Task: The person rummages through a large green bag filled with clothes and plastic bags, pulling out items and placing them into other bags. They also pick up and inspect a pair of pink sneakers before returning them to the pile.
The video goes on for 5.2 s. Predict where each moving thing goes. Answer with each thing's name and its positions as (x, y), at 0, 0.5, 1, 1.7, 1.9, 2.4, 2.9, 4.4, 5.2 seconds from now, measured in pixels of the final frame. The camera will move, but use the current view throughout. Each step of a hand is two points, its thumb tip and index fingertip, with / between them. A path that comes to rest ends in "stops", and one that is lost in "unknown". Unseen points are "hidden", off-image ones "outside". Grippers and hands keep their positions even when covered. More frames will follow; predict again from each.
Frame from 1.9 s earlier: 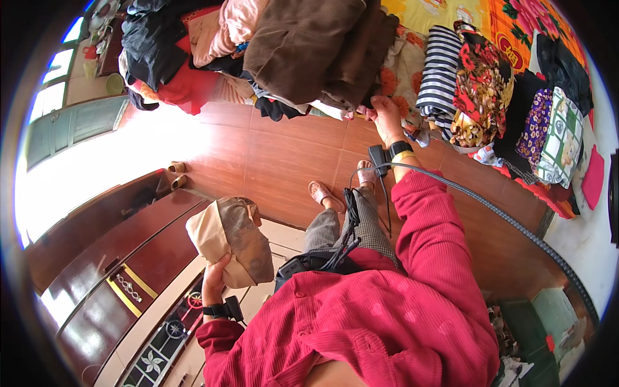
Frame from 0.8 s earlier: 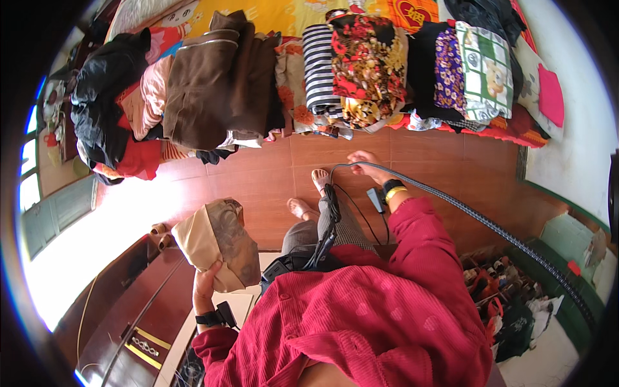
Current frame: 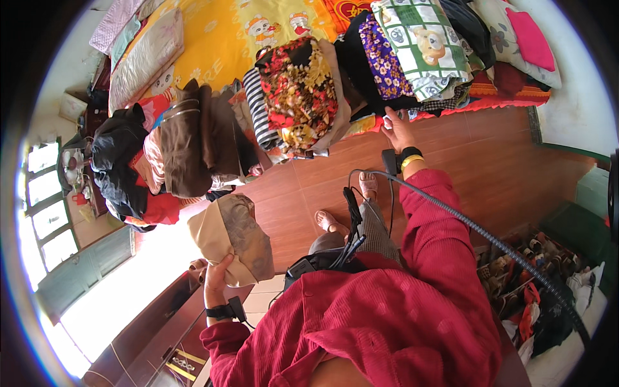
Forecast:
folded beige garment: (232, 239) (251, 217) (262, 198) (272, 187) (270, 187) (269, 192) (261, 205) (274, 195) (249, 237)
green checked teddy bear cloth: (422, 46) (422, 46) (422, 46) (413, 31) stops
left hand: (230, 257)/(228, 245) (248, 238)/(245, 226) (257, 222)/(253, 210) (263, 208)/(261, 196) (263, 206)/(260, 194) (262, 216)/(258, 205) (255, 229)/(250, 217) (268, 221)/(262, 209) (250, 261)/(245, 249)
right hand: (386, 108)/(395, 106) (364, 102)/(357, 111) (359, 116)/(359, 125) (428, 67)/(439, 63) (428, 66)/(442, 64) (406, 112)/(400, 109) (429, 83)/(422, 82) (425, 100)/(436, 80) (347, 130)/(346, 122)

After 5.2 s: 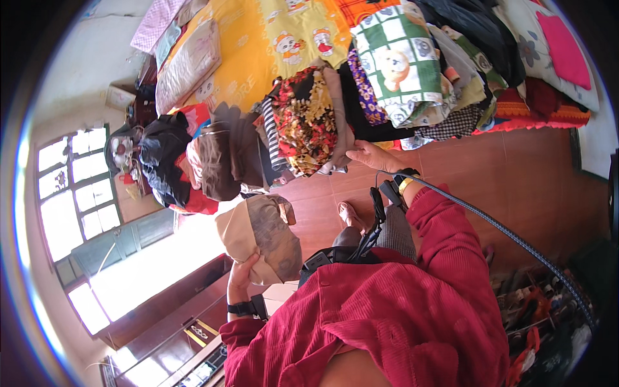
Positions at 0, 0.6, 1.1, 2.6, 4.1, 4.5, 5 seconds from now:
folded beige garment: (259, 237) (246, 248) (238, 254) (221, 180) (247, 123) stops
black and white striped garment: (272, 134) (272, 134) (324, 89) (284, 132) (291, 128) (290, 137) (273, 128)
red and yellow floral garment: (305, 121) (305, 121) (317, 77) (313, 105) (324, 107) (325, 106) (310, 105)
left hand: (257, 255)/(255, 245) (247, 260)/(247, 249) (240, 262)/(242, 254) (211, 201)/(215, 188) (292, 134)/(286, 113) (317, 129)/(319, 112) (302, 135)/(303, 115)
right hand: (349, 155)/(354, 144) (304, 169)/(281, 136) (347, 103)/(347, 89) (322, 170)/(312, 143) (328, 169)/(318, 153) (325, 164)/(317, 150) (317, 144)/(317, 132)

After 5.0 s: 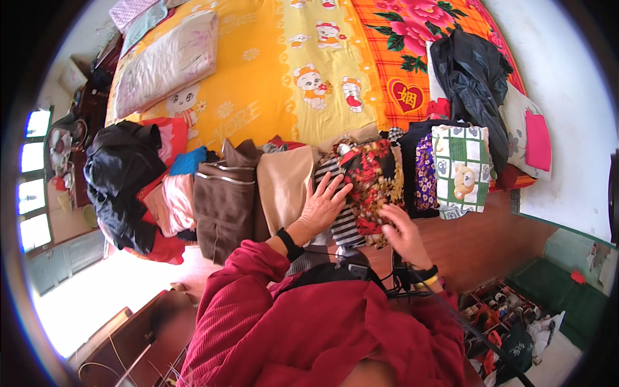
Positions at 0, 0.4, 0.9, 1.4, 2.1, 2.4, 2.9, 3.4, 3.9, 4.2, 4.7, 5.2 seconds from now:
small cream cloth: hidden hidden hidden hidden hidden hidden hidden hidden (520, 352) (520, 352) (513, 349) (509, 360)
left hand: (342, 204)/(348, 185) (300, 205)/(296, 189) (517, 332)/(515, 327) (553, 364)/(552, 366) (574, 326)/(573, 328) (575, 327)/(574, 328) (580, 311)/(582, 313) (526, 359)/(525, 365) (529, 337)/(528, 337) (527, 338)/(526, 339) (524, 339)/(524, 341) (519, 342)/(516, 346)
right hand: (386, 229)/(383, 215) (436, 269)/(429, 265) (475, 313)/(476, 306) (418, 313)/(416, 310) (453, 297)/(451, 294) (473, 302)/(472, 300) (469, 291)/(467, 289) (509, 372)/(504, 378) (516, 343)/(514, 345) (519, 353)/(517, 356) (512, 350)/(508, 353) (506, 363)/(505, 363)

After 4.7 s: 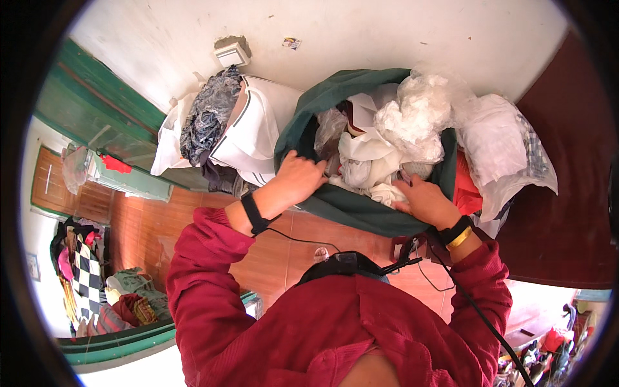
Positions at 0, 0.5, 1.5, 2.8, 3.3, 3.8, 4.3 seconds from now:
clear bag of white stuffing: (416, 114) (416, 114) (422, 103) (363, 44) (441, 90) (435, 97) (422, 102)
clear plastic bag with orange label: hidden hidden hidden (438, 79) (466, 94) (450, 74) (429, 79)
small cream cloth: (387, 195) (415, 178) (381, 207) stops
left hand: (323, 181)/(318, 167) (336, 172)/(339, 159) (398, 111)/(401, 79) (343, 64)/(326, 32) (423, 132)/(426, 92) (339, 135)/(341, 107) (322, 142)/(321, 134)
right hand: (397, 201)/(400, 188) (429, 179)/(421, 168) (400, 221)/(389, 203) (449, 112)/(448, 94) (446, 123)/(451, 110) (448, 134)/(455, 114) (445, 121)/(439, 104)

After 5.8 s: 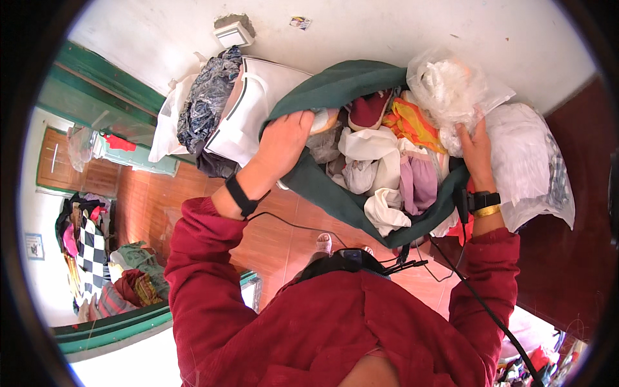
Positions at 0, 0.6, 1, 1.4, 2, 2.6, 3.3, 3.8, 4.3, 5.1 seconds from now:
large dark green bag: (366, 155) (369, 146) (369, 146) (369, 146) (369, 146) (377, 151) (378, 154) (376, 148) (381, 150) (384, 150)
clear bag of white stuffing: (447, 94) (507, 123) (519, 138) (396, 128) (395, 113) (395, 88) (401, 94) stops
clear plastic bag with orange label: (481, 92) (457, 107) (454, 111) (455, 95) (424, 68) (408, 48) stops
pale pink sneaker: (435, 163) (435, 163) (435, 163) (435, 163) (435, 163) (435, 163) (435, 163) (436, 155) (427, 150) (452, 163)
left hand: (302, 133)/(306, 123) (337, 128)/(366, 110) (405, 116)/(411, 95) (363, 103)/(363, 76) (365, 120)/(367, 91) (364, 116)/(375, 88) (361, 197)/(356, 189) (402, 181)/(426, 159) (375, 165)/(382, 137) (420, 167)/(426, 158)
right hand: (461, 124)/(472, 106) (507, 144)/(505, 132) (511, 160)/(503, 144) (425, 147)/(429, 115) (410, 137)/(414, 106) (441, 227)/(436, 209) (445, 231)/(443, 230) (445, 229)/(443, 228) (445, 229)/(447, 221) (453, 224)/(451, 216)

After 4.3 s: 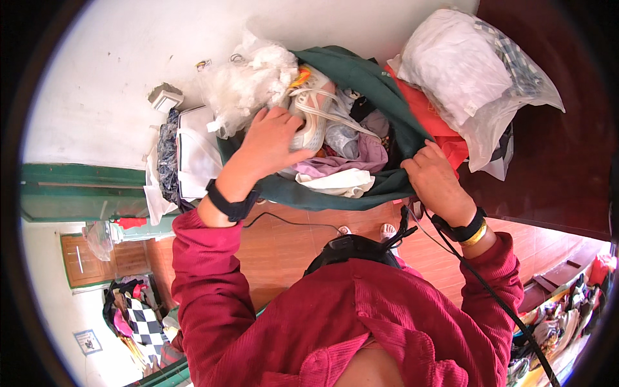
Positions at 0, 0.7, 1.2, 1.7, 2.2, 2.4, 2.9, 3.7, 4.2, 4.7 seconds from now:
large dark green bag: (327, 131) (328, 130) (325, 130) (325, 133) (329, 131) (329, 130) (330, 130) (327, 133) (326, 134) (315, 140)
pale pink sneaker: (309, 114) (328, 113) (328, 113) (328, 113) (328, 113) (328, 113) (328, 113) (328, 113) (328, 113) (322, 110)
grey elastic sleeve cover: hidden hidden (361, 129) (386, 170) (387, 161) stops
pale blue-grey cloth: (341, 134) (341, 134) (341, 134) (341, 134) (341, 134) (344, 128) (352, 115) (354, 142) (352, 166) (392, 140)
left hand: (307, 150)/(301, 122) (371, 128)/(375, 117) (324, 130)/(341, 105) (361, 153)/(367, 151) (344, 134)/(344, 127) (357, 113)/(353, 94) (333, 111)/(342, 113) (309, 155)/(322, 156) (308, 185)/(323, 190) (344, 153)/(352, 114)
right hand: (415, 177)/(410, 168) (417, 169)/(411, 161) (412, 165)/(408, 160) (413, 171)/(407, 164) (415, 171)/(409, 165) (413, 170)/(407, 164) (413, 166)/(408, 161) (414, 170)/(408, 160) (414, 173)/(404, 158) (402, 139)/(393, 119)

